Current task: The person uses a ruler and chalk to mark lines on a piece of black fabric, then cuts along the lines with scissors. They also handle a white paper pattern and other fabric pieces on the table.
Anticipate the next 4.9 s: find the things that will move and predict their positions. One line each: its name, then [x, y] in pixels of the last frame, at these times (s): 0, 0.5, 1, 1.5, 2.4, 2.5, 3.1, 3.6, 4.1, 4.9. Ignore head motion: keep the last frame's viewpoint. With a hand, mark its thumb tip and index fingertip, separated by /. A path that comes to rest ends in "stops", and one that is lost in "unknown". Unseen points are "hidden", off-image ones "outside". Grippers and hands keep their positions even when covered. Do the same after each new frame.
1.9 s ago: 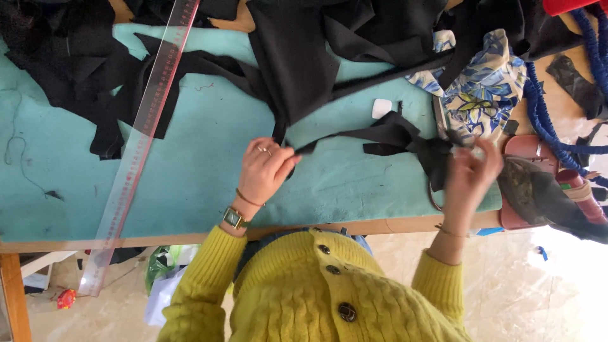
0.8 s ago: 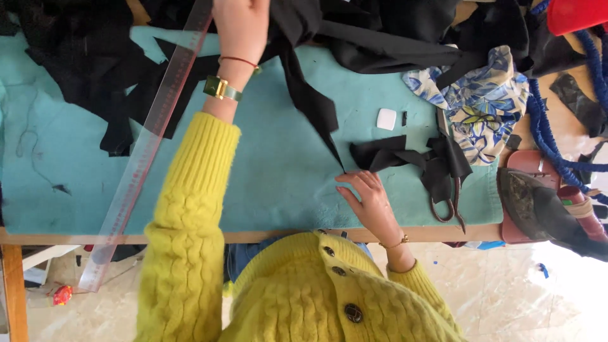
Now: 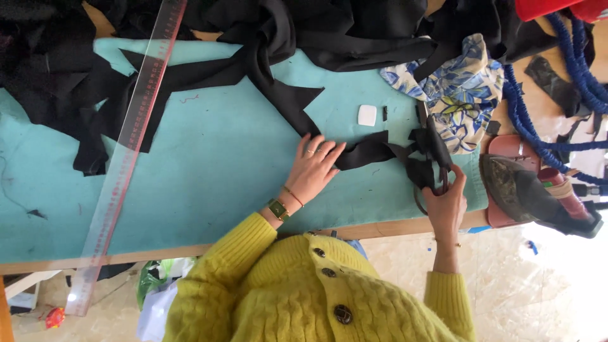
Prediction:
long black fabric scrap: [369, 152] [325, 184] [304, 194] [299, 195] [161, 175] [182, 174] [281, 188] [258, 194] [222, 240] hidden
small black fabric scrap: [426, 157] [406, 155] [332, 183] [328, 179] [343, 175] [343, 175] [342, 183] [321, 185] [268, 190] hidden
tailor's scissors: [436, 166] [422, 167] [345, 201] [335, 201] [373, 188] [375, 190] [429, 202] [429, 152] [419, 149] [419, 149]
left hand: [335, 169]/[343, 146] [274, 191]/[277, 189] [272, 189]/[276, 188] [271, 189]/[278, 190] [107, 186]/[112, 193] [176, 182]/[181, 185] [332, 203]/[330, 162] [299, 204]/[290, 201] [232, 234]/[228, 234] [29, 302]/[22, 305]
right hand: [428, 193]/[452, 169] [405, 208]/[420, 173] [362, 224]/[354, 204] [350, 217]/[352, 214] [384, 230]/[379, 182] [387, 233]/[380, 187] [439, 237]/[431, 194] [418, 174]/[439, 148] [407, 141]/[423, 116] [340, 186]/[346, 158]

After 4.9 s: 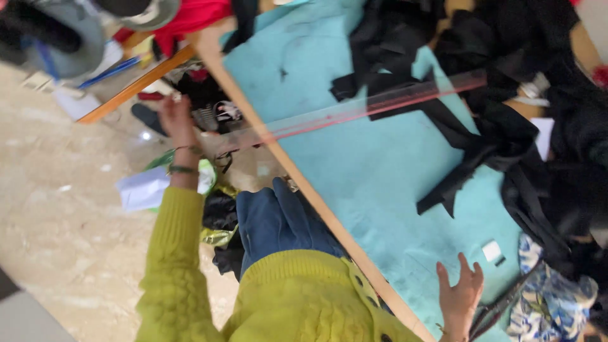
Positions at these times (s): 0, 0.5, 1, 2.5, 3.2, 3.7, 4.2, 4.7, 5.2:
large black fabric piece: [508, 147] [508, 147] [508, 147] [461, 194] [432, 160] [488, 184] [575, 136] [446, 189] [443, 190]
clear ruler with red markings: [347, 112] [347, 112] [347, 112] [347, 112] [347, 112] [347, 112] [347, 112] [347, 112] [384, 57]
left hand: [182, 98]/[172, 93] [375, 119]/[373, 105] [407, 147]/[414, 121] [436, 172]/[437, 133] [379, 84]/[367, 95] [462, 58]/[435, 79] outside [352, 120]/[352, 109] [338, 78]/[326, 56]
right hand: [440, 266]/[460, 255] [435, 273]/[458, 266] [436, 273]/[464, 268] [435, 228]/[443, 215] [483, 220]/[486, 215] outside outside [478, 300]/[508, 308] [488, 303]/[515, 315]

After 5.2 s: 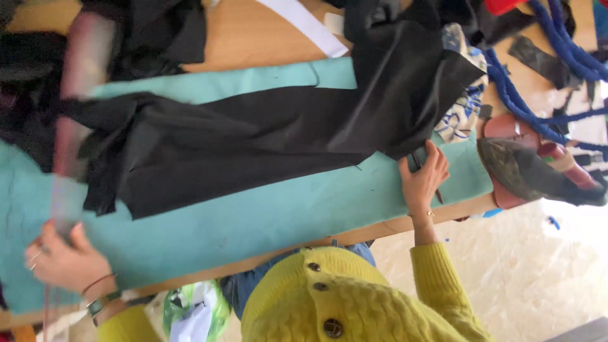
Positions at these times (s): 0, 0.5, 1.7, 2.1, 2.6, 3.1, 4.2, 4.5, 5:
large black fabric piece: [275, 133] [275, 133] [281, 137] [283, 149] [300, 135] [306, 109] [220, 100] stops
clear ruler with red markings: [68, 176] [31, 198] stops
white tailor's chalk: hidden hidden hidden hidden hidden hidden [365, 118] [321, 155] [92, 227]
left hand: [76, 227]/[51, 223] [174, 180]/[158, 168] [203, 229]/[204, 229] [210, 256]/[213, 259] [208, 232]/[214, 231] [156, 179]/[164, 174] [224, 221]/[218, 218] [221, 251]/[217, 243] [95, 241]/[84, 240]
right hand: [404, 160]/[427, 143] [429, 136]/[451, 121] [328, 177]/[294, 179] [356, 131]/[335, 127] [377, 125]/[346, 115] [393, 75]/[355, 65] [350, 118]/[366, 110] [329, 150]/[334, 141] [241, 223]/[234, 208]

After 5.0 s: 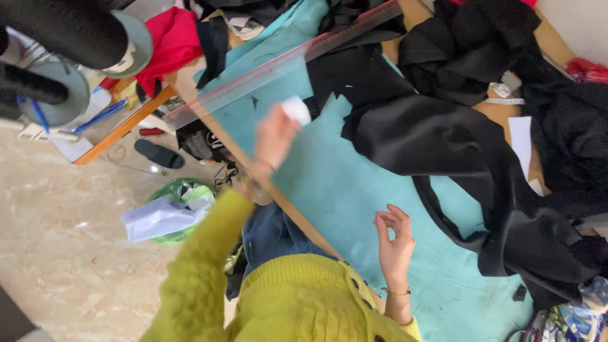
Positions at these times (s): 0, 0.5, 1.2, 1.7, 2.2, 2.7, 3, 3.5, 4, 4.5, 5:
large black fabric piece: [451, 147] [474, 151] [470, 149] [471, 157] [498, 178] [442, 200] [429, 224] [435, 196] [577, 121] [434, 184] [412, 201]
white tailor's chalk: [295, 111] [251, 50] stops
left hand: [296, 121]/[290, 113] [370, 145]/[359, 138] [365, 152]/[368, 156] [370, 166]/[370, 162] [366, 132]/[365, 131] [296, 149]/[296, 144] [326, 178]/[313, 157] [371, 113]/[364, 108] unknown
right hand: [380, 219]/[388, 207] [470, 257]/[470, 245] [511, 214]/[469, 192] [519, 214]/[505, 211] [517, 229]/[510, 227] [484, 227]/[472, 216] [509, 296]/[499, 276] [543, 249]/[527, 232] outside [505, 312]/[516, 324] outside

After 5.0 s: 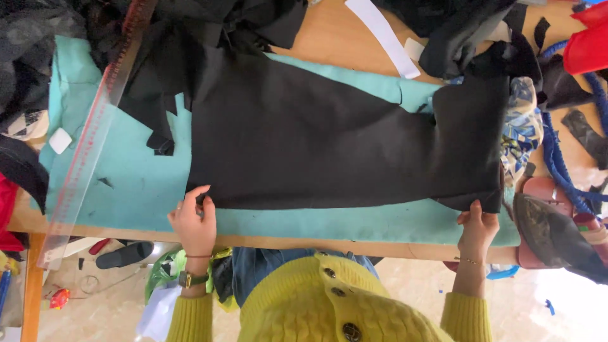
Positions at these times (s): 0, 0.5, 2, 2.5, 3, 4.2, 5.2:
large black fabric piece: [328, 143] [316, 151] [322, 154] [334, 129] [320, 129] stops
white paper pattern strip: [385, 36] [385, 36] [385, 36] [385, 36] [385, 36] [378, 25] [355, 123]
left hand: [206, 198]/[210, 191] [205, 200]/[200, 192] [258, 87]/[248, 78] [268, 56]/[261, 53] [277, 139]/[264, 111] [231, 163]/[215, 141] [332, 144]/[332, 126]
right hand: [476, 202]/[475, 204] [480, 197]/[497, 191] [406, 134]/[420, 130] [431, 111]/[443, 108] [342, 153]/[351, 128] [378, 34]/[391, 16] [384, 85]/[368, 103]

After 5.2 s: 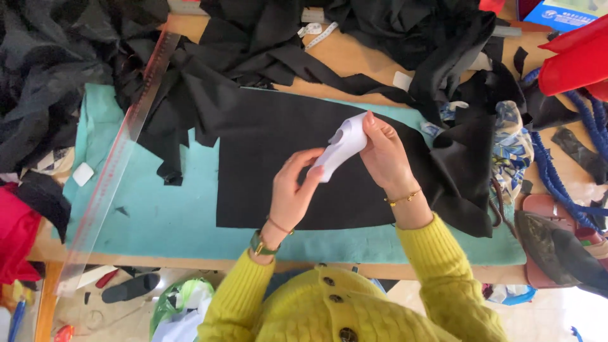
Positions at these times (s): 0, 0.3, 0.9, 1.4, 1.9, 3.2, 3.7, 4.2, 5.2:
white paper pattern strip: [342, 147] [337, 146] [336, 165] [330, 167] [335, 160] [328, 162] [338, 189] [341, 183] [310, 185]
left hand: [323, 167]/[322, 150] [307, 153]/[311, 151] [289, 158]/[284, 153] [354, 168]/[346, 157] [336, 160]/[336, 165] [335, 172]/[336, 168] [324, 211]/[321, 211] [265, 192]/[260, 189] [223, 177]/[207, 165]
right hand: [367, 113]/[354, 129] [371, 122]/[360, 131] [386, 152]/[383, 151] [365, 156]/[362, 156] [357, 162]/[355, 147] [350, 166]/[345, 153] [373, 161]/[370, 152] [403, 165]/[409, 159] [312, 188]/[312, 176]

